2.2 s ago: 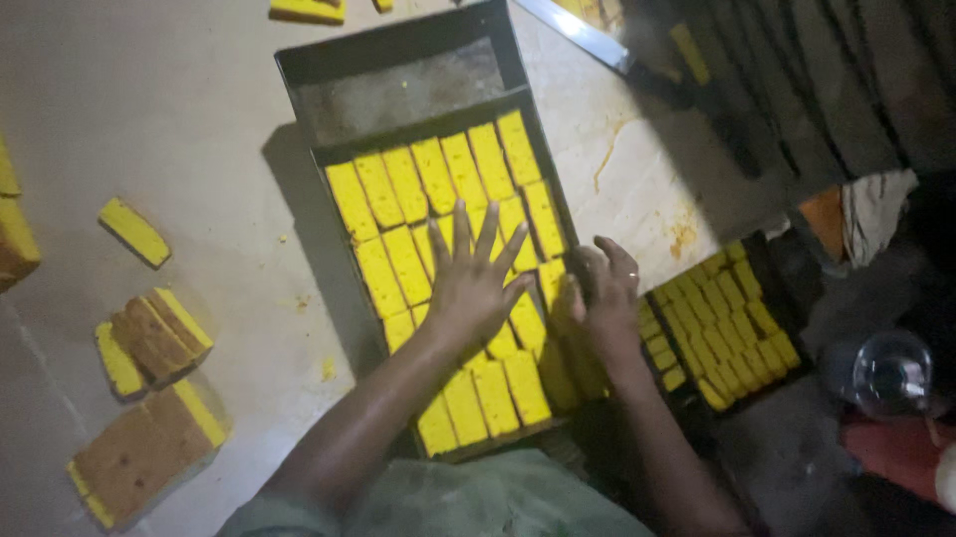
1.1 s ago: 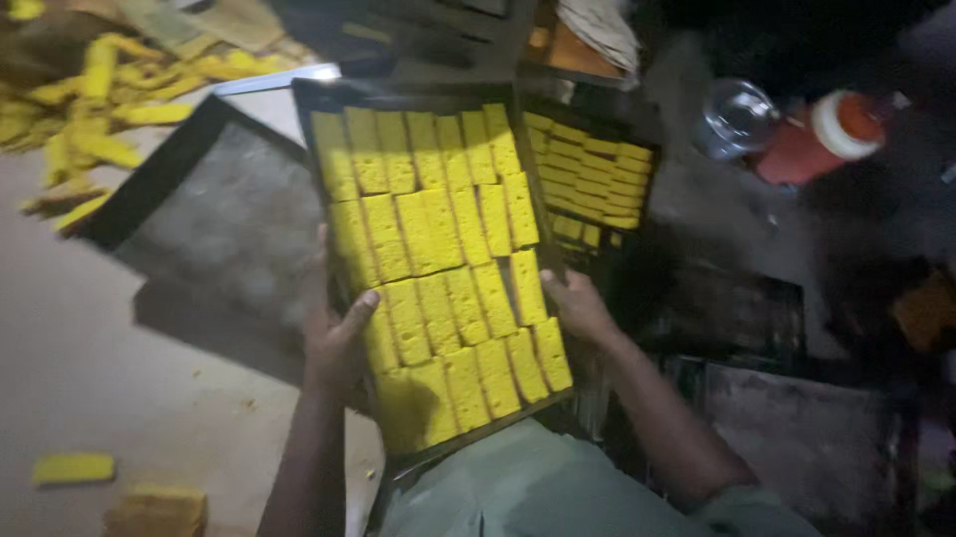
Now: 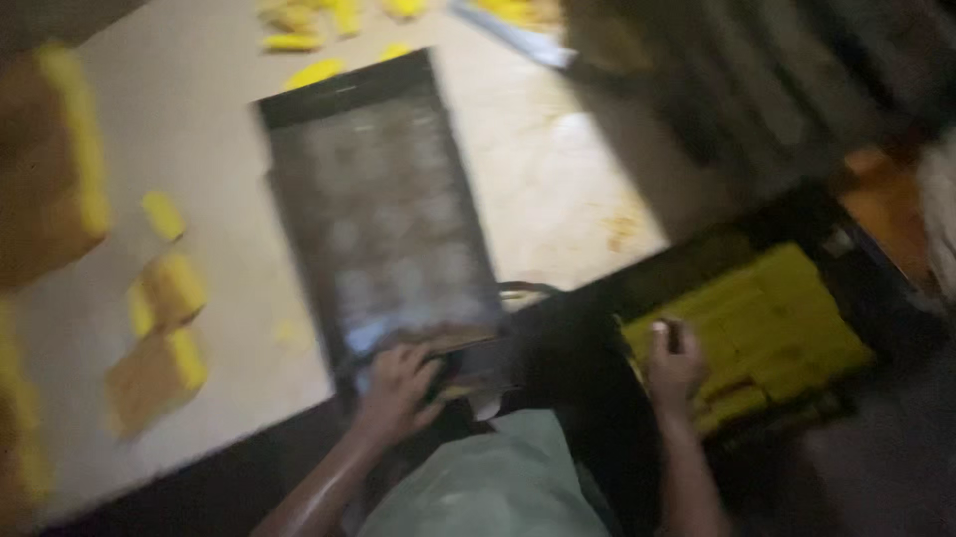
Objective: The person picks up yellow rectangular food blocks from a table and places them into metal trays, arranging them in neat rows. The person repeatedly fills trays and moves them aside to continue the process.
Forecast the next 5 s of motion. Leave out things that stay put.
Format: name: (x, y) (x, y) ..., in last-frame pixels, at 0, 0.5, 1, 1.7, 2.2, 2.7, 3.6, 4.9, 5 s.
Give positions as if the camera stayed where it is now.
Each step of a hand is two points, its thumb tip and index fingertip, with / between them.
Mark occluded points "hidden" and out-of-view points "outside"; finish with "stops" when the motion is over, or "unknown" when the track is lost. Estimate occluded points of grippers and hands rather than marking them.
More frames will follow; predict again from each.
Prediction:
dark metal baking tray: (385, 231) (374, 191) (351, 187) stops
single yellow cake slice: (163, 215) (163, 215) (163, 215) (163, 215) (163, 215) (187, 201) (352, 283) hidden hidden
small bunch of cake slices: (172, 289) (172, 289) (190, 278) (303, 276) (408, 252) (391, 274) (382, 271) (356, 275) (356, 275)
single yellow cake slice: (140, 309) (140, 309) (170, 293) (222, 356) (222, 356) (222, 356) (222, 356) (243, 339) (260, 322)
left hand: (441, 403)/(438, 360) (278, 361)/(271, 341) (164, 307)/(160, 304) (205, 317)/(201, 277) (333, 220)/(321, 186) (200, 199)/(164, 173) (334, 296)/(344, 282) (119, 383)/(111, 365) (146, 372)/(137, 350)
right hand: (658, 328)/(663, 321) (413, 257)/(413, 231) (200, 280)/(221, 265) (288, 301)/(326, 258) (408, 280)/(443, 224) (399, 303)/(411, 263) (400, 284)/(421, 248) (246, 354)/(235, 327) (266, 336)/(263, 312)

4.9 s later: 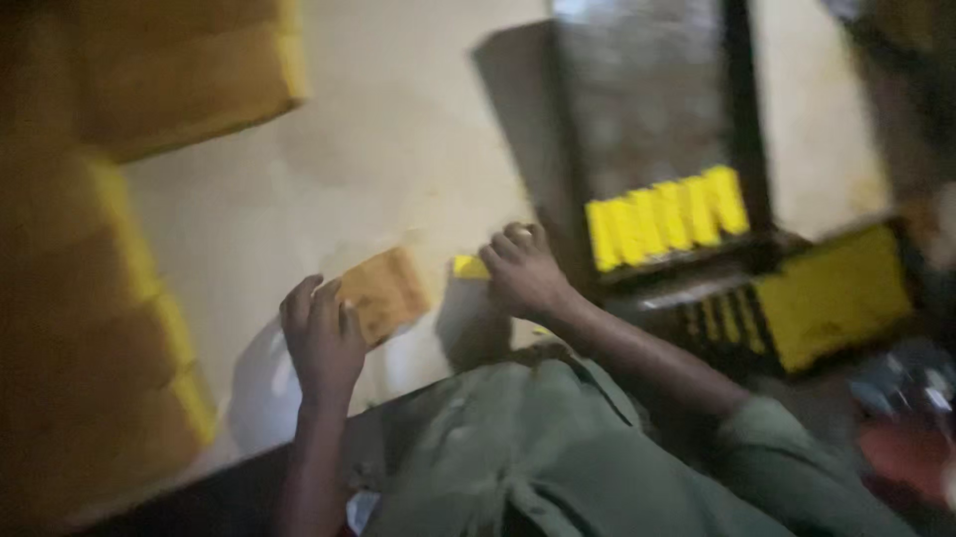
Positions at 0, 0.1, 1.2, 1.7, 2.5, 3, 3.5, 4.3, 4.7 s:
single yellow cake slice: (472, 267) (496, 249) (721, 209) hidden hidden hidden hidden hidden hidden
brown-topped block of sliced cake: (373, 298) (370, 298) (368, 303) (368, 303) (368, 303) (378, 290) (648, 178) (638, 140) (692, 127)
left hand: (346, 309)/(334, 286) (393, 297)/(385, 271) (614, 207)/(614, 163) (604, 297)/(606, 263) (531, 226)/(522, 183) (340, 316)/(327, 301) (495, 201)/(495, 147) (580, 72)/(594, 43) (593, 158)/(612, 111)
right hand: (499, 284)/(486, 253) (529, 266)/(525, 240) (738, 205)/(725, 166) (677, 163)/(679, 126) (660, 219)/(667, 192) (402, 298)/(418, 257) (631, 214)/(669, 165) (635, 165)/(665, 122) (694, 144)/(718, 115)

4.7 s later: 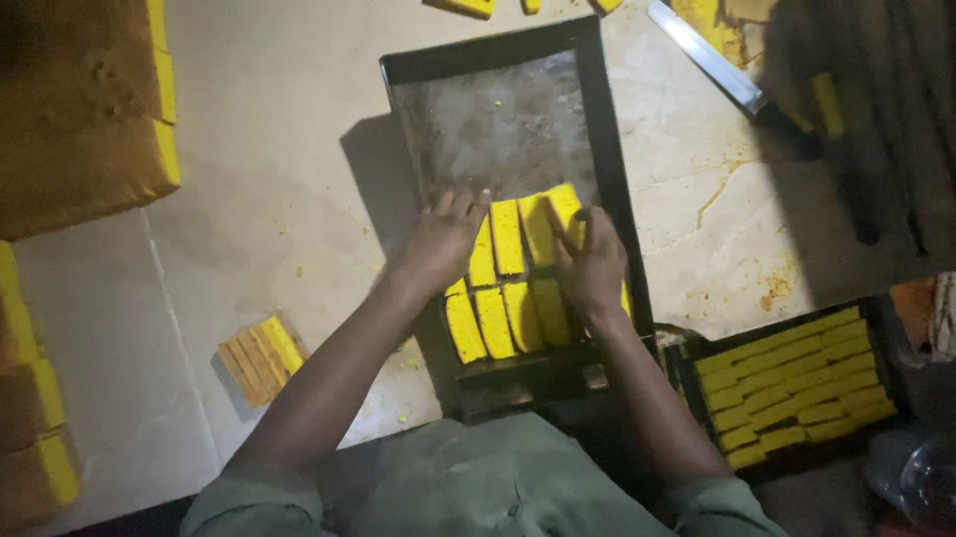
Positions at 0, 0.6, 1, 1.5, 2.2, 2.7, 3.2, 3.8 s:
brown-topped block of sliced cake: (545, 224) (545, 234) (506, 244) stops
two-row slab of sliced cake: (82, 142) (82, 142) (82, 142) (110, 128) (206, 187) (280, 228) (258, 225) (258, 225)
handful of cake slices: hidden hidden hidden hidden hidden hidden (493, 140) (519, 142)
left hand: (462, 245)/(482, 199) (526, 245)/(526, 198) (218, 279)/(180, 245) (82, 130)/(21, 105) (136, 159)/(122, 147) (222, 269)/(188, 238) (420, 232)/(399, 171) (438, 244)/(439, 216)
right hand: (560, 237)/(581, 210) (556, 208)/(575, 202) (405, 200)/(412, 189) (208, 155)/(185, 78) (271, 186)/(269, 123) (337, 239)/(371, 210) (465, 175)/(522, 121) (518, 176)/(532, 141)

